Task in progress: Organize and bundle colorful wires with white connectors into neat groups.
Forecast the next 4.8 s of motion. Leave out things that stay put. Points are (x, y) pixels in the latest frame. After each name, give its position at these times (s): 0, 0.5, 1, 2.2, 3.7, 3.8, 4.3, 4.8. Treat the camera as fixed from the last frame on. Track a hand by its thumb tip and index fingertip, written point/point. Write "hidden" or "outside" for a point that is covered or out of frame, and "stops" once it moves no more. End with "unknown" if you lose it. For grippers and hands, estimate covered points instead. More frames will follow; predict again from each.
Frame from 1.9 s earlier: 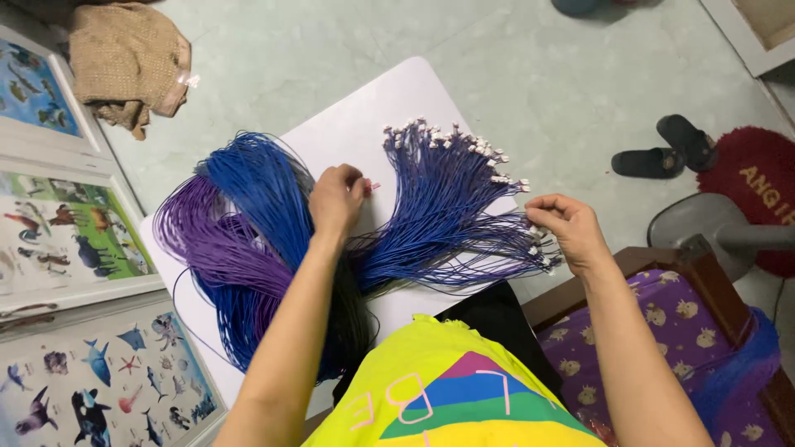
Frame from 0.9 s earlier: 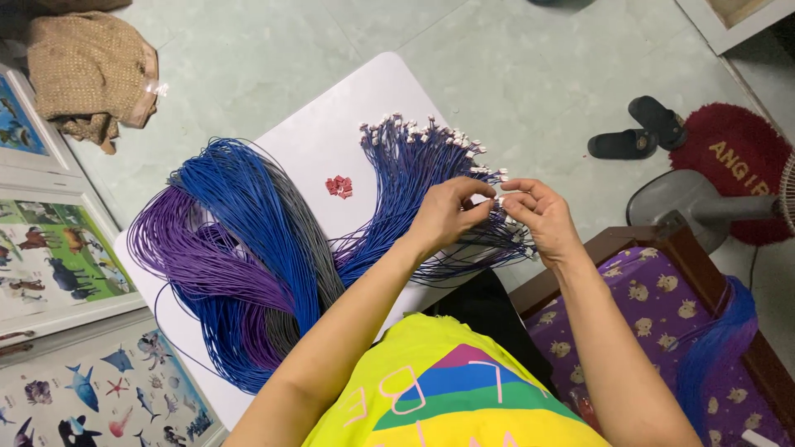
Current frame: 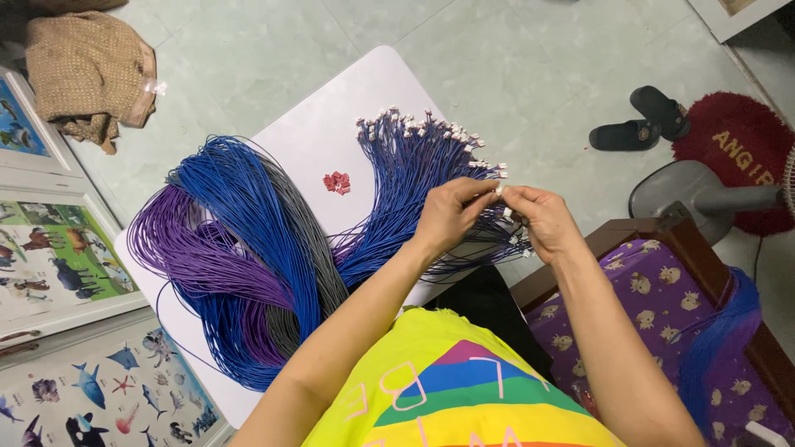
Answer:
left hand: (490, 192)/(489, 175) (340, 170)/(337, 167) (341, 179)/(335, 178) (480, 207)/(486, 195) (476, 194)/(478, 179) (447, 178)/(446, 162) (323, 170)/(322, 166) (402, 179)/(406, 174)

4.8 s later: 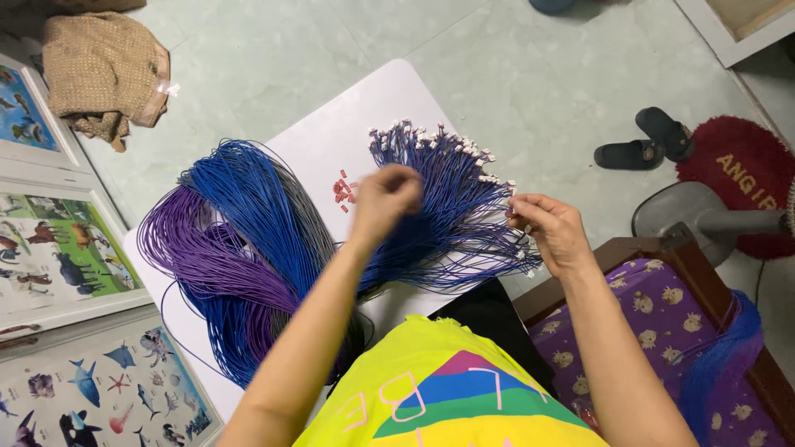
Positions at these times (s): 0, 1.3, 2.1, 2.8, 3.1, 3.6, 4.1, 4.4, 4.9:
left hand: (416, 185)/(419, 180) (492, 215)/(496, 203) (493, 216)/(500, 204) (489, 203)/(501, 180) (466, 192)/(480, 179) (334, 171)/(329, 169) (349, 172)/(342, 163) (470, 197)/(472, 187) (495, 214)/(494, 204)
right hand: (520, 206)/(512, 202) (504, 212)/(494, 214) (504, 212)/(495, 212) (522, 226)/(520, 209) (518, 231)/(507, 199) (508, 217)/(508, 210) (514, 207)/(507, 205) stops

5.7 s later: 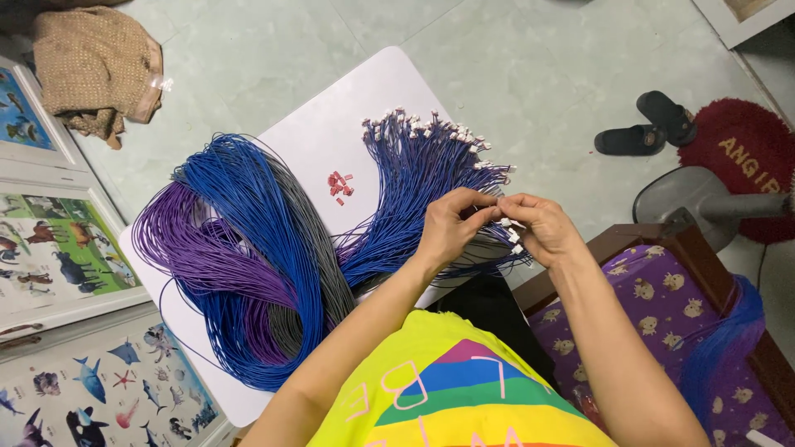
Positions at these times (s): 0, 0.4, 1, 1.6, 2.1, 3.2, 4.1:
left hand: (496, 212)/(492, 203) (453, 185)/(452, 166) (345, 182)/(339, 172) (482, 204)/(485, 196) (484, 199)/(488, 188) (484, 213)/(485, 201) (472, 190)/(469, 163)

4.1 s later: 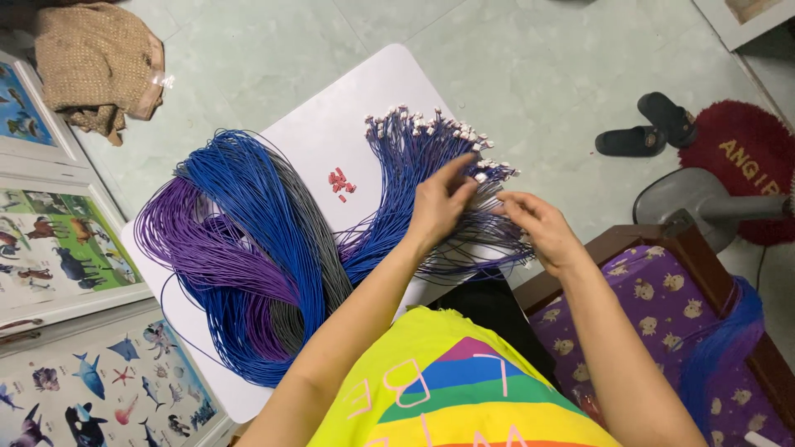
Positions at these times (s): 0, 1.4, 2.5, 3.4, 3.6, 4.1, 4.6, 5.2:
left hand: (474, 187)/(471, 160) (481, 191)/(480, 181) (498, 207)/(498, 195) (370, 165)/(368, 156) (346, 186)/(342, 179) (340, 174)/(340, 172) (341, 181)/(343, 172) (350, 175)/(354, 173)
right hand: (508, 206)/(498, 201) (510, 202)/(509, 192) (508, 202)/(503, 204) (522, 196)/(514, 191) (524, 196)/(522, 191) (527, 192)/(523, 191) (515, 194)/(507, 189) (514, 194)/(505, 190)

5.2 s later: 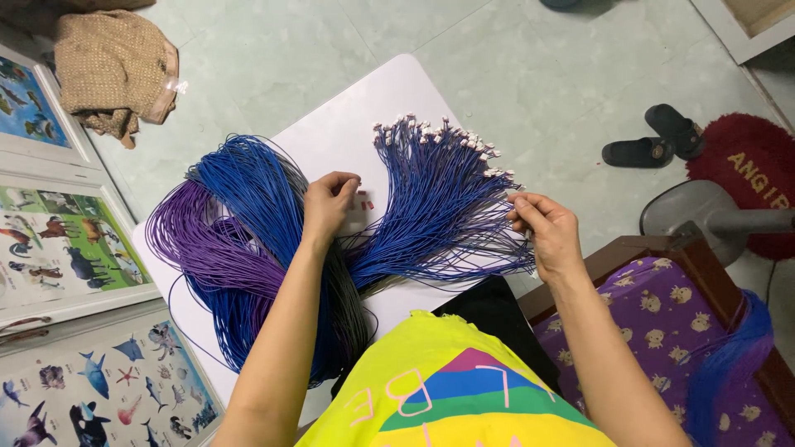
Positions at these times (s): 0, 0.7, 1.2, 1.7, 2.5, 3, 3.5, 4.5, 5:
left hand: (357, 180)/(361, 178) (489, 212)/(493, 201) (498, 220)/(502, 207) (499, 218)/(505, 205) (511, 216)/(515, 201) (406, 168)/(404, 154) (347, 206)/(346, 199) (459, 202)/(465, 188) (492, 208)/(494, 202)
right hand: (519, 202)/(510, 197) (499, 209)/(493, 208) (507, 221)/(510, 183) (512, 215)/(502, 215) (521, 213)/(510, 215) (509, 271)/(526, 227) (537, 239)/(530, 228) (516, 218)/(519, 207) (514, 217)/(510, 212)

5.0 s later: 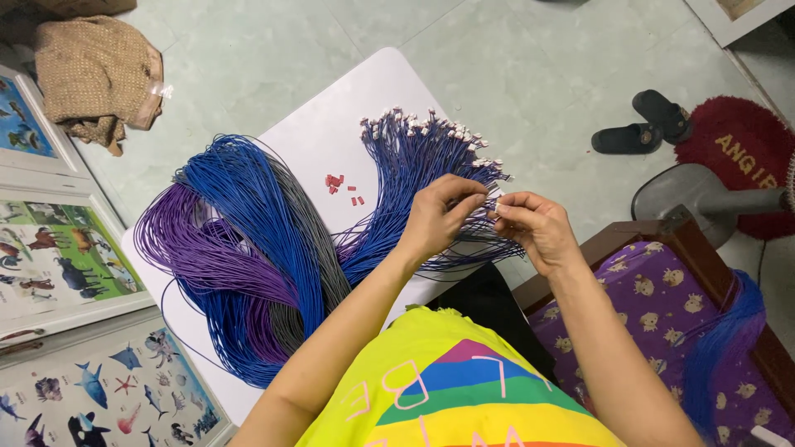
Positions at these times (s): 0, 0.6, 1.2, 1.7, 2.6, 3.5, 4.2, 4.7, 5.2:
bunch of blue and purple wires with white connectors: (489, 236) (488, 239) (490, 237) (494, 236) (511, 237) (519, 242) (513, 231) (496, 239) (506, 240)
left hand: (481, 199)/(483, 193) (483, 211)/(491, 200) (482, 209)/(484, 197) (485, 210)/(486, 198) (493, 198)/(492, 177) (505, 225)/(504, 216) (348, 204)/(345, 198) (484, 208)/(481, 199) (503, 220)/(507, 202)
right hand: (504, 207)/(500, 202) (500, 209)/(498, 203) (497, 210)/(488, 211) (499, 209)/(493, 208) (536, 191)/(531, 186) (540, 225)/(533, 219) (535, 204)/(526, 196) (511, 210)/(503, 207) (517, 211)/(511, 210)

